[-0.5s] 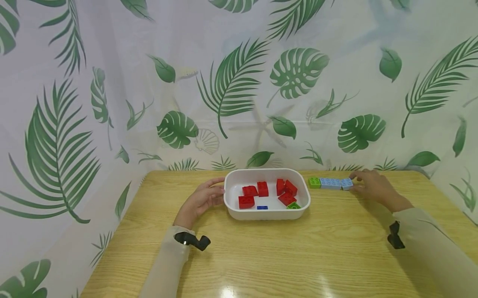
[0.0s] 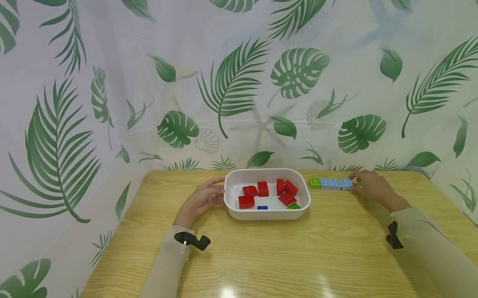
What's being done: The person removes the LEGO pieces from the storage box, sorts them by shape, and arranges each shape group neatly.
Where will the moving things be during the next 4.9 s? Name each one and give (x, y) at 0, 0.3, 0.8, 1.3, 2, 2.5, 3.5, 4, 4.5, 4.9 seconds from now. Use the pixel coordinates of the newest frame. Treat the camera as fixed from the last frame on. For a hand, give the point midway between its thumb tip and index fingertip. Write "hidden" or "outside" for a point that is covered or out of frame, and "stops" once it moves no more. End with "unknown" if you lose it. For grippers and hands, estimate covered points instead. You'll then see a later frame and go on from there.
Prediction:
lime green square LEGO brick: (294, 206) (294, 206) (294, 206) (294, 206) (294, 206) (294, 206) (279, 201) (277, 199) (274, 197) (281, 195)
right hand: (347, 181) (347, 181) (347, 180) (338, 175) (299, 186) (294, 199) (278, 198) (276, 198) (275, 198) (281, 195)

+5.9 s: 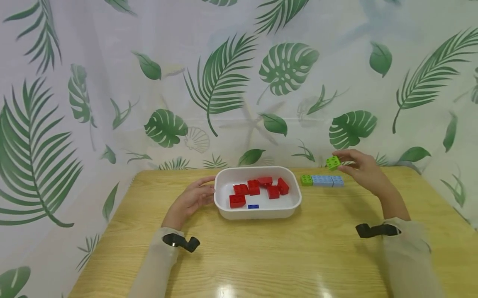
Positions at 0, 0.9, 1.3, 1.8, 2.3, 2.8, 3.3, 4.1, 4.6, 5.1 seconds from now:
lime green square LEGO brick: (333, 163) (349, 174) (348, 179) stops
right hand: (334, 160) (350, 171) (348, 173) (348, 176) (348, 176) (348, 176) (350, 171) (309, 157) (265, 179) (258, 197)

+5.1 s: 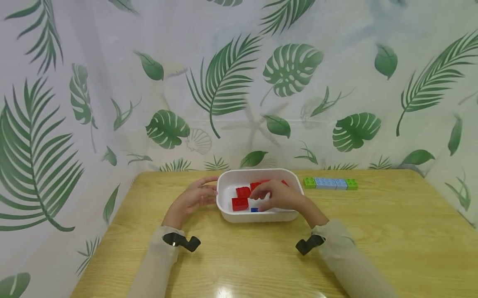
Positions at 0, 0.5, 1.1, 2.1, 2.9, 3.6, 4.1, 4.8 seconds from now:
dark blue square LEGO brick: (255, 209) (255, 207) (256, 206) (268, 189) (321, 164) (356, 168) (364, 176) (362, 182)
right hand: (260, 200) (260, 201) (261, 201) (272, 184) (323, 162) (354, 165) (362, 172) (361, 178)

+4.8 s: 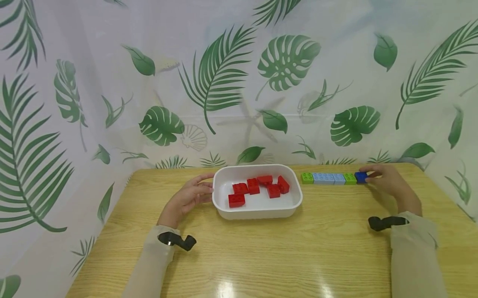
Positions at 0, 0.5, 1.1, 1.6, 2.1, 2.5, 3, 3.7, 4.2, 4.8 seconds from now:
right hand: (360, 173) (360, 174) (359, 169) (354, 159) (331, 152) (301, 164) (279, 181) (275, 189) (275, 190) (275, 193)

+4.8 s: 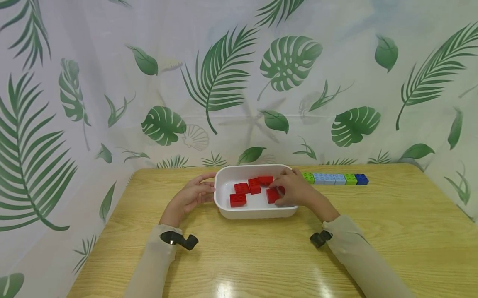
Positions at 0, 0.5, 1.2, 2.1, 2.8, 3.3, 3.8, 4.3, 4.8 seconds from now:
red LEGO brick: (273, 195) (273, 195) (270, 192) (300, 171) (308, 179) (309, 183) (310, 186) (309, 189) (308, 191)
right hand: (276, 193) (276, 193) (275, 191) (302, 171) (311, 178) (310, 183) (312, 186) (311, 189) (310, 190)

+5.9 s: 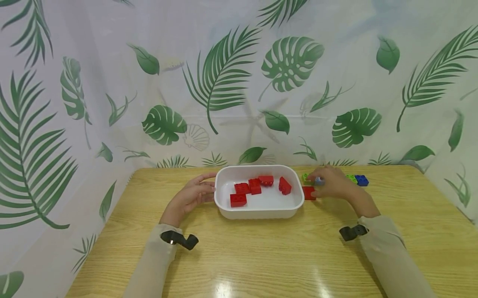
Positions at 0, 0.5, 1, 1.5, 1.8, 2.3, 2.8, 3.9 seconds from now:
red LEGO brick: (285, 185) (285, 185) (285, 185) (285, 186) (284, 188) (283, 189) (283, 182) (320, 180)
right hand: (310, 185) (300, 176) (287, 183) (285, 183) (285, 184) (284, 183) (285, 180) (321, 177)

